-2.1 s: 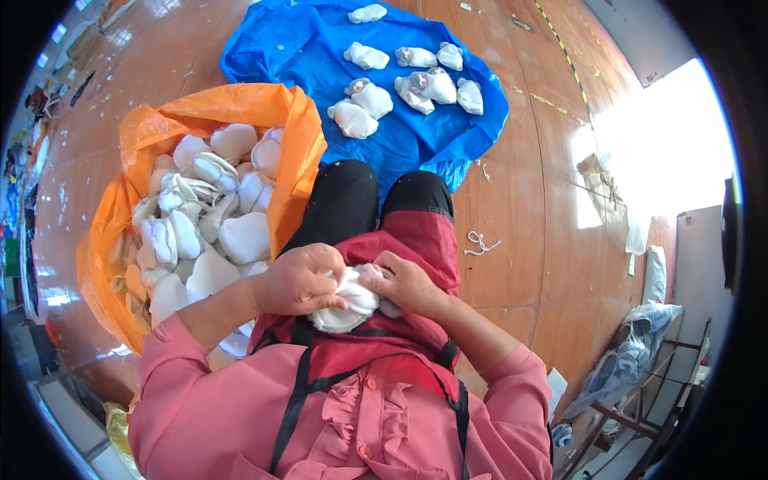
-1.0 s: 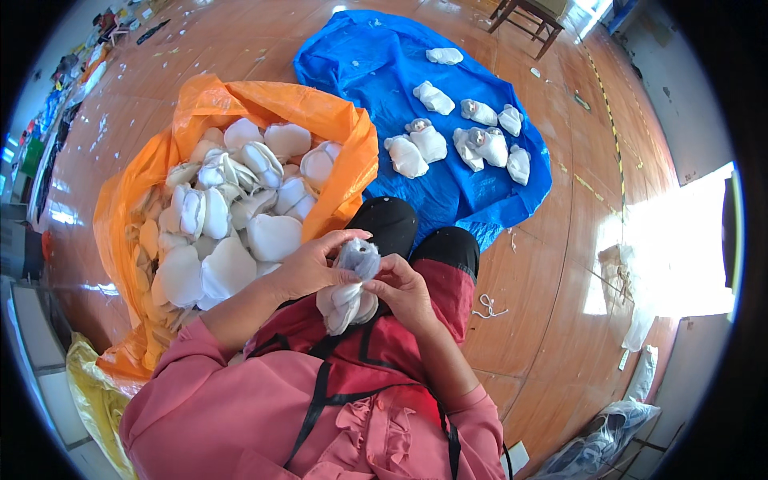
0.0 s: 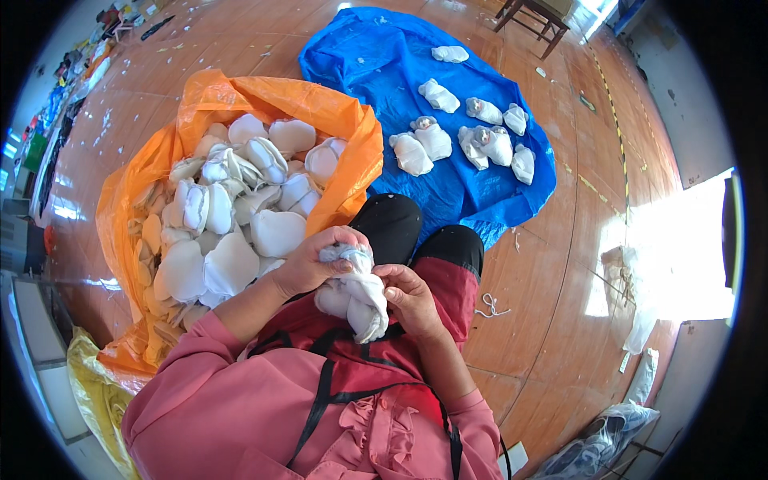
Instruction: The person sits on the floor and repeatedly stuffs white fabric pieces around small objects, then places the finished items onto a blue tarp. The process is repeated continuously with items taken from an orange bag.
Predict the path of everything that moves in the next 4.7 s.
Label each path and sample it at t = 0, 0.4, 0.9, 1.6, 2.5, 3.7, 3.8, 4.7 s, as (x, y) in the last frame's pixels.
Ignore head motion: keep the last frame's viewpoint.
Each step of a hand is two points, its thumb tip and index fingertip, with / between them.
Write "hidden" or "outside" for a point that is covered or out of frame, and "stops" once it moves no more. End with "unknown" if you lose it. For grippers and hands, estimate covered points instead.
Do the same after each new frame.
white and grey plush doll: (354, 290) (359, 290) (363, 279) (365, 295) (361, 298) (364, 287) (365, 283) (370, 284)
left hand: (351, 269)/(354, 251) (359, 268)/(358, 254) (361, 259)/(358, 248) (365, 294)/(372, 260) (370, 272)/(369, 266) (382, 248)/(369, 247) (386, 243)/(374, 242) (386, 247)/(376, 241)
right hand: (384, 289)/(377, 272) (370, 306)/(373, 280) (364, 290)/(380, 272) (374, 309)/(374, 304) (365, 288)/(371, 295) (376, 287)/(381, 268) (376, 285)/(379, 262) (371, 270)/(383, 258)

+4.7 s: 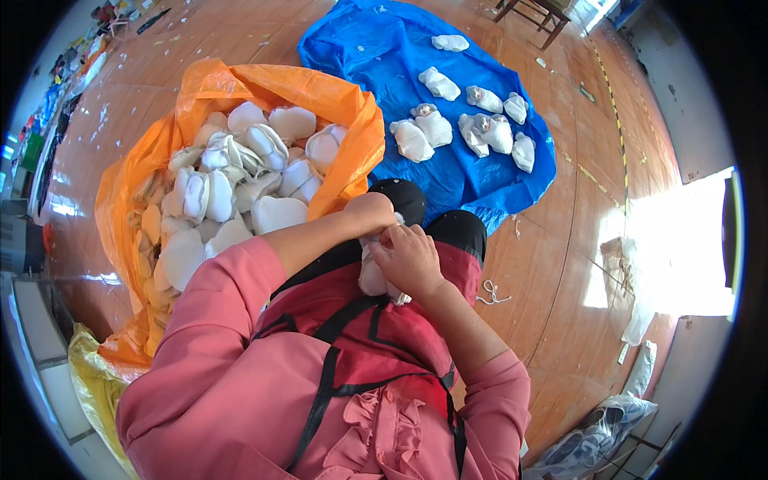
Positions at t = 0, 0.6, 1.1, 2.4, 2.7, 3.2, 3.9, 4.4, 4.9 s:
white and grey plush doll: (373, 269) (380, 250) (393, 274) (370, 260) (374, 261) (377, 261) (376, 287) stops
left hand: (389, 232)/(378, 227) (399, 222)/(385, 219) (394, 265)/(417, 235) (390, 213)/(389, 206) (391, 216)/(391, 212) (402, 207)/(395, 203) (375, 268)/(398, 263) (362, 266)/(372, 261) (350, 294)/(358, 278)
right hand: (374, 254)/(387, 242) (379, 258)/(389, 249) (394, 278)/(408, 267) (384, 259)/(390, 249) (388, 251)/(390, 241) (384, 260)/(394, 257) (388, 280)/(390, 275) (379, 286)/(396, 282) (399, 300)/(420, 302)

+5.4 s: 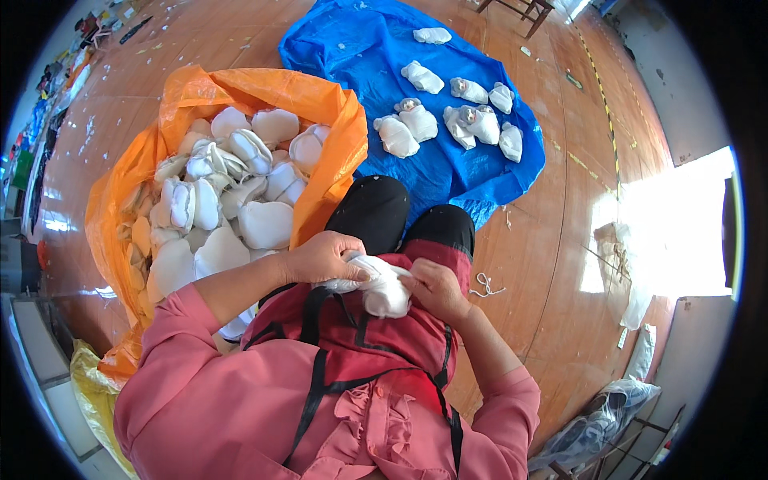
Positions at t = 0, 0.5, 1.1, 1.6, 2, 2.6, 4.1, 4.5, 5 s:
white and grey plush doll: (374, 281) (353, 273) (357, 267) (359, 281) (363, 288) (371, 299) (386, 293) (388, 291) (395, 263)
left hand: (366, 282)/(360, 270) (354, 268)/(354, 261) (367, 248)/(361, 244) (361, 272)/(349, 259) (359, 308)/(352, 282) (354, 325)/(352, 313) (366, 325)/(377, 325) (360, 304)/(371, 311) (373, 286)/(380, 264)
right hand: (401, 282)/(413, 285) (377, 283)/(367, 262) (369, 278)/(375, 254) (374, 296)/(375, 281) (378, 294)/(378, 275) (381, 296)/(373, 276) (403, 305)/(391, 292) (407, 295)/(395, 286) (407, 277)/(400, 267)

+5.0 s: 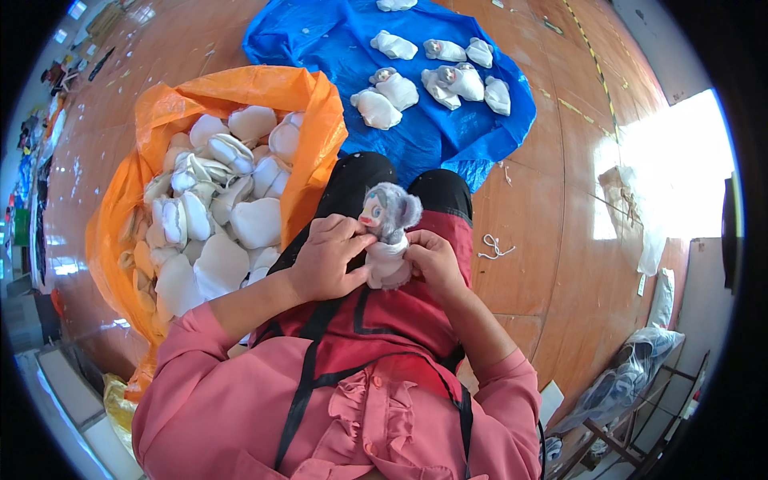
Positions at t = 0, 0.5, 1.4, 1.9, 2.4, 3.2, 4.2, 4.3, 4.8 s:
white and grey plush doll: (389, 240) (371, 223) (358, 208) (364, 202) (357, 201) (368, 237) (362, 259) (361, 260) (355, 271)
left hand: (368, 267)/(371, 244) (371, 237)/(363, 214) (349, 202)/(342, 184) (367, 241)/(352, 215) (347, 238)/(348, 230) (338, 215)/(342, 212) (336, 257)/(352, 228) (336, 243)/(346, 229) (357, 274)/(345, 251)
right hand: (404, 253)/(396, 243) (384, 232)/(381, 226) (379, 227)/(379, 209) (381, 229)/(380, 210) (376, 253)/(380, 211) (396, 220)/(369, 213) (368, 262)/(361, 231) (368, 260)/(358, 235) (356, 264)/(357, 229)

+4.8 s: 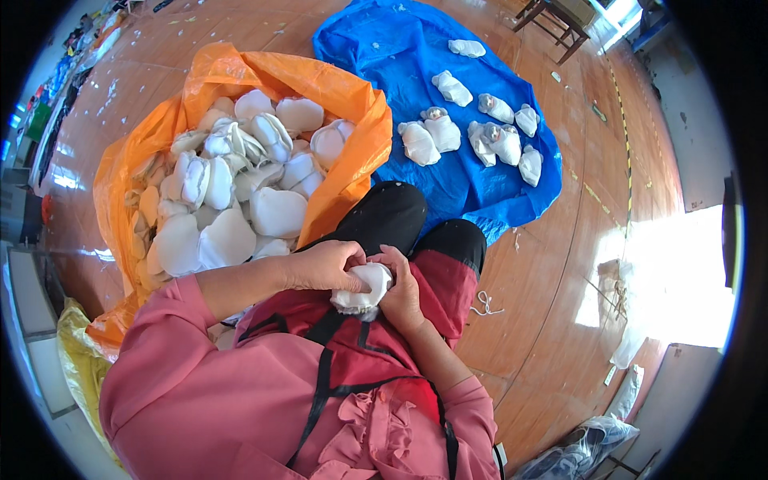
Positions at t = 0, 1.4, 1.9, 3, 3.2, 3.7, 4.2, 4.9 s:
white and grey plush doll: (364, 289) (363, 295) (370, 290) (371, 280) (372, 279) (375, 283) (378, 285) (388, 280)
left hand: (366, 293)/(360, 268) (353, 309)/(362, 279) (360, 297)/(359, 269) (370, 276)/(373, 250) (379, 272)/(381, 249) (384, 253)/(380, 250) (374, 282)/(379, 259) (385, 274)/(383, 256)
right hand: (365, 283)/(377, 251) (373, 286)/(372, 265) (377, 300)/(375, 265) (381, 278)/(385, 261) (386, 285)/(393, 246) (382, 281)/(396, 246) (386, 281)/(402, 257) (386, 271)/(404, 253)

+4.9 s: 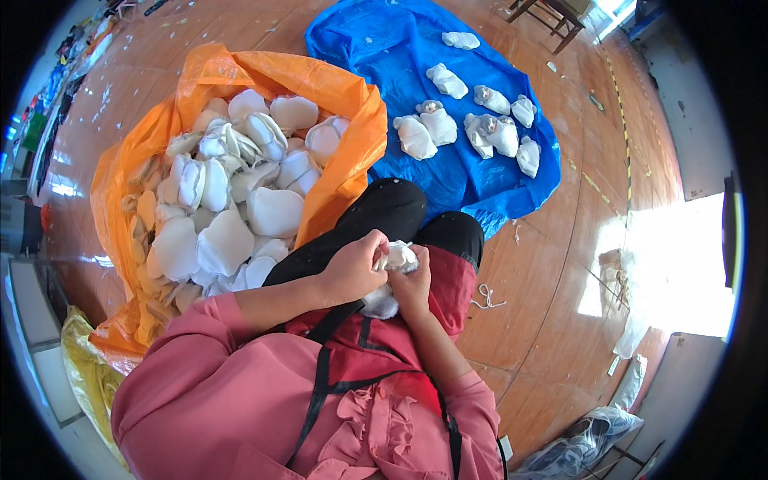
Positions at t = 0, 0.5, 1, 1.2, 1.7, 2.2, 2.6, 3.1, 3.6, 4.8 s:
white and grey plush doll: (388, 276) (385, 285) (390, 283) (395, 280) (384, 292) (380, 283) (373, 271) (382, 277) (389, 261) (396, 273)
left hand: (383, 271)/(382, 252) (379, 276)/(376, 263) (384, 282)/(384, 273) (388, 285)/(393, 273) (397, 288)/(402, 266) (388, 260)/(389, 255) (386, 240)/(387, 240) (392, 270)/(381, 246) (391, 252)/(390, 239) (393, 262)/(385, 240)
right hand: (385, 266)/(403, 248) (395, 283)/(400, 276) (389, 273)/(395, 256) (393, 269)/(406, 261) (406, 284)/(411, 270) (397, 297)/(405, 269) (398, 284)/(405, 272) (409, 252)/(420, 251) (391, 262)/(395, 237) (398, 276)/(427, 247)

